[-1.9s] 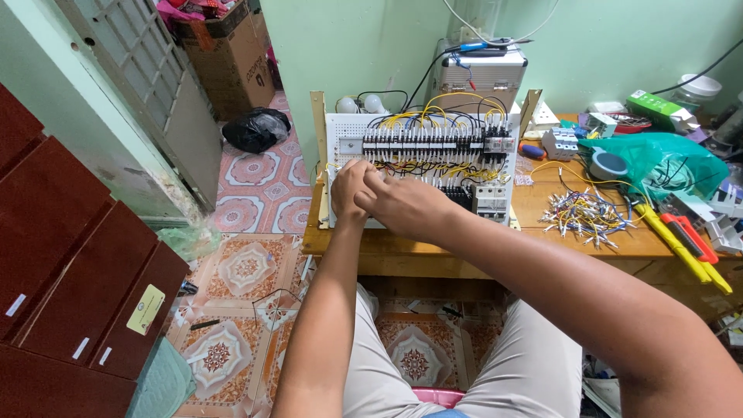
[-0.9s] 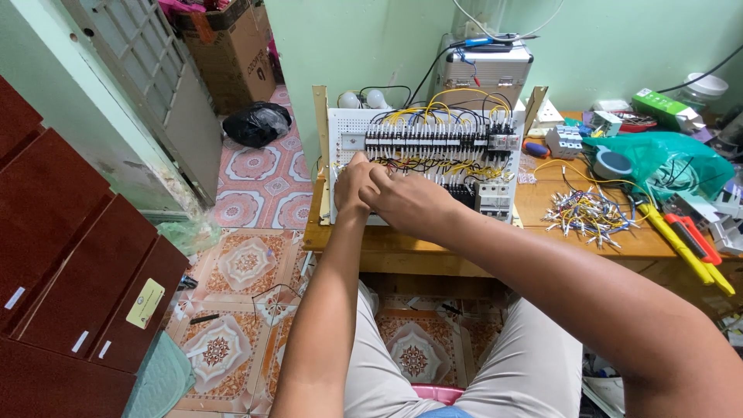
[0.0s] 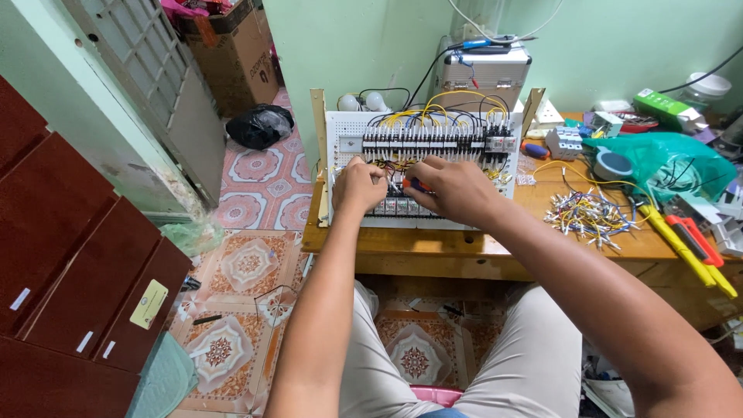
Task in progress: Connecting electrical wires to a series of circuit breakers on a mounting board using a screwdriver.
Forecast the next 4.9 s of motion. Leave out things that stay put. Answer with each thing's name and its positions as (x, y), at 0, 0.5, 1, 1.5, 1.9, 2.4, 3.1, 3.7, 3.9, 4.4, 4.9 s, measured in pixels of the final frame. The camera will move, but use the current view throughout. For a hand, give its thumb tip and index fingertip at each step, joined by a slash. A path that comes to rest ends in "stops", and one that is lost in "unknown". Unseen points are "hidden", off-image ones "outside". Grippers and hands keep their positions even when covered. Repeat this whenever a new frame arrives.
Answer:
screwdriver with orange and blue handle: (417, 183) (424, 188) (413, 194) hidden hidden hidden hidden (393, 191) hidden hidden hidden
left hand: (382, 182)/(388, 179) (388, 181)/(391, 182) (393, 182)/(392, 181) (391, 180)/(390, 181) (387, 184)/(389, 191) (388, 178)/(381, 193) (385, 180)/(379, 182) (380, 176)/(380, 174) (379, 178)/(379, 174) (378, 179)/(387, 178) (386, 177)/(390, 176)
right hand: (409, 191)/(410, 178) (413, 191)/(416, 179) (404, 196)/(408, 184) (385, 215)/(389, 197) (378, 216)/(369, 206) (386, 209)/(374, 201) (395, 207)/(375, 195) (393, 208)/(378, 185) (392, 214)/(379, 192) (386, 205)/(377, 188) (394, 203)/(393, 187)

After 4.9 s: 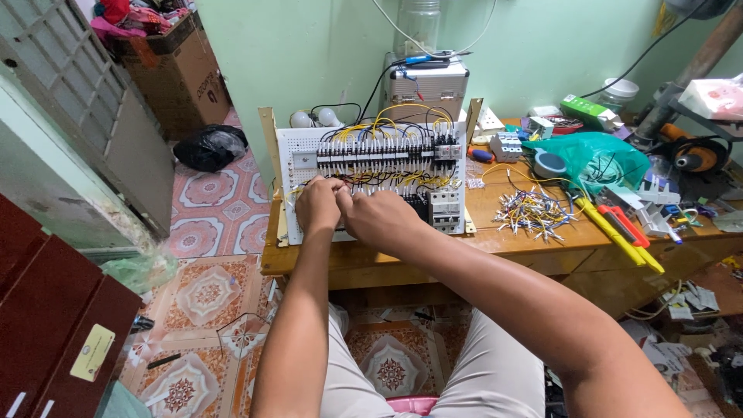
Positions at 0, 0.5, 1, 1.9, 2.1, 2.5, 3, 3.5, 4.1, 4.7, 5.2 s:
screwdriver with orange and blue handle: hidden (394, 182) (382, 195) hidden hidden hidden (355, 202) (352, 202) (351, 205) (350, 207) hidden
left hand: (344, 192)/(348, 190) (352, 193)/(350, 199) (350, 191)/(348, 191) (348, 196)/(349, 199) (348, 194)/(346, 205) (342, 195)/(338, 201) (342, 193)/(342, 191) (341, 191)/(335, 187) (340, 192)/(341, 185) (336, 195)/(351, 196) (350, 196)/(357, 194)
right hand: (352, 217)/(350, 202) (381, 188)/(386, 175) (372, 201)/(375, 186) (345, 226)/(348, 201) (348, 222)/(339, 211) (336, 220)/(335, 209) (357, 213)/(349, 204) (355, 215)/(348, 205) (356, 218)/(357, 208) (345, 221)/(359, 202) (359, 215)/(352, 198)

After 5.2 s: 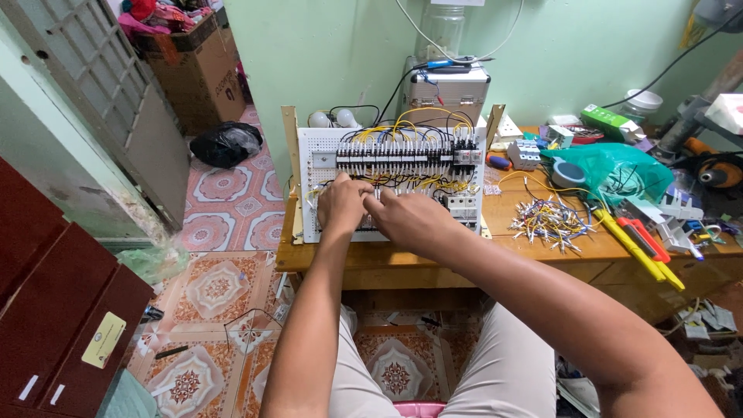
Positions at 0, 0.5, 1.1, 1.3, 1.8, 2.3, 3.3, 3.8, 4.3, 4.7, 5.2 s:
screwdriver with orange and blue handle: hidden hidden (411, 198) (407, 202) (395, 204) hidden hidden (388, 208) (382, 205) hidden hidden
right hand: (380, 216)/(373, 199) (374, 213)/(374, 195) (404, 200)/(411, 188) (403, 205)/(409, 192) (394, 212)/(397, 200) (393, 225)/(385, 209) (379, 228)/(371, 213) (385, 220)/(375, 202) (393, 224)/(377, 210) (382, 219)/(382, 211) (380, 223)/(390, 217)

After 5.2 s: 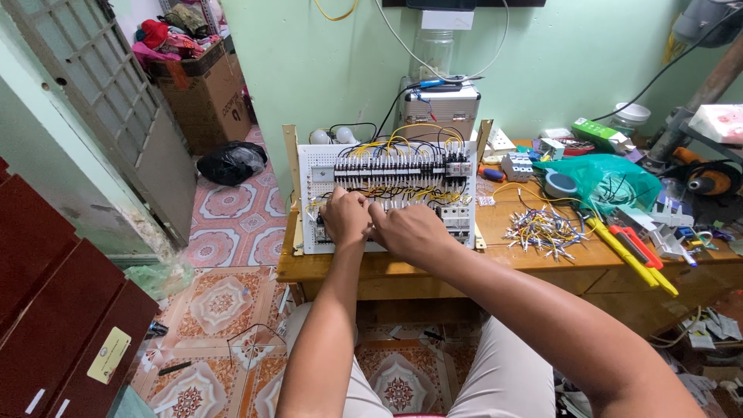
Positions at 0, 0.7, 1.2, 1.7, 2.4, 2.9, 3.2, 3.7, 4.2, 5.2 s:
screwdriver with orange and blue handle: hidden (376, 216) (402, 220) (427, 223) (398, 225) hidden hidden hidden hidden hidden
left hand: (364, 207)/(365, 208) (365, 205)/(365, 206) (367, 204)/(368, 204) (378, 201)/(374, 204) (379, 205)/(377, 206) (381, 210)/(368, 209) (378, 213)/(369, 211) (370, 213)/(365, 210) stops
right hand: (374, 230)/(384, 225) (371, 228)/(390, 224) (369, 224)/(382, 217) (421, 227)/(424, 215) (393, 234)/(398, 221) (372, 235)/(374, 218) (368, 234)/(357, 227) (371, 236)/(365, 228) (377, 233)/(363, 226) (393, 231)/(384, 218)

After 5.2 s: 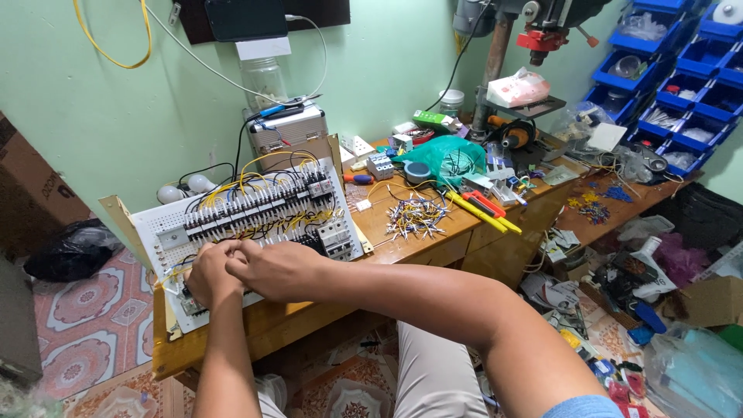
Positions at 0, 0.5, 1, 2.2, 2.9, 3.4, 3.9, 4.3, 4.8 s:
screwdriver with orange and blue handle: hidden hidden hidden (350, 271) (289, 257) (266, 261) hidden hidden hidden
left hand: (235, 255)/(242, 248) (236, 253)/(241, 247) (239, 252)/(244, 248) (252, 249)/(251, 245) stops
right hand: (256, 275)/(243, 264) (254, 273)/(249, 265) (247, 273)/(237, 263) (341, 274)/(347, 264) (282, 263)/(284, 252) (272, 268)/(271, 263) (248, 277)/(258, 254) (243, 282)/(240, 271) (249, 277)/(240, 274)

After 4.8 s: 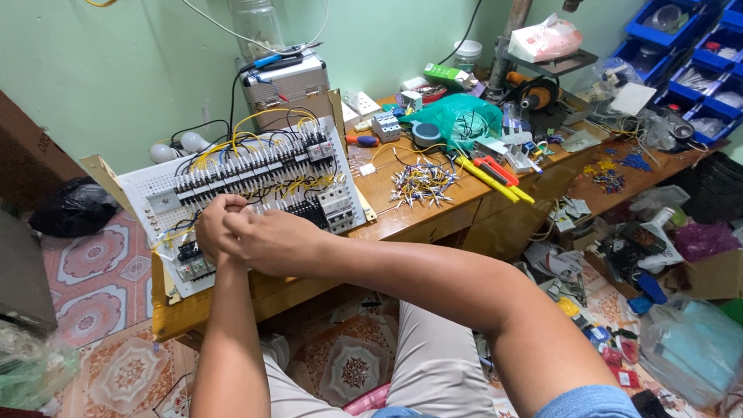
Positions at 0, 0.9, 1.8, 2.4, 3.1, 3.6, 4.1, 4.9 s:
screwdriver with orange and blue handle: hidden hidden hidden hidden (277, 223) (253, 236) (249, 229) hidden
right hand: (246, 243)/(237, 240) (264, 235)/(256, 228) (258, 240)/(243, 233) (255, 236)/(247, 230) (268, 225)/(272, 219) (254, 254)/(242, 241) (255, 239)/(238, 228) (256, 253)/(233, 250)

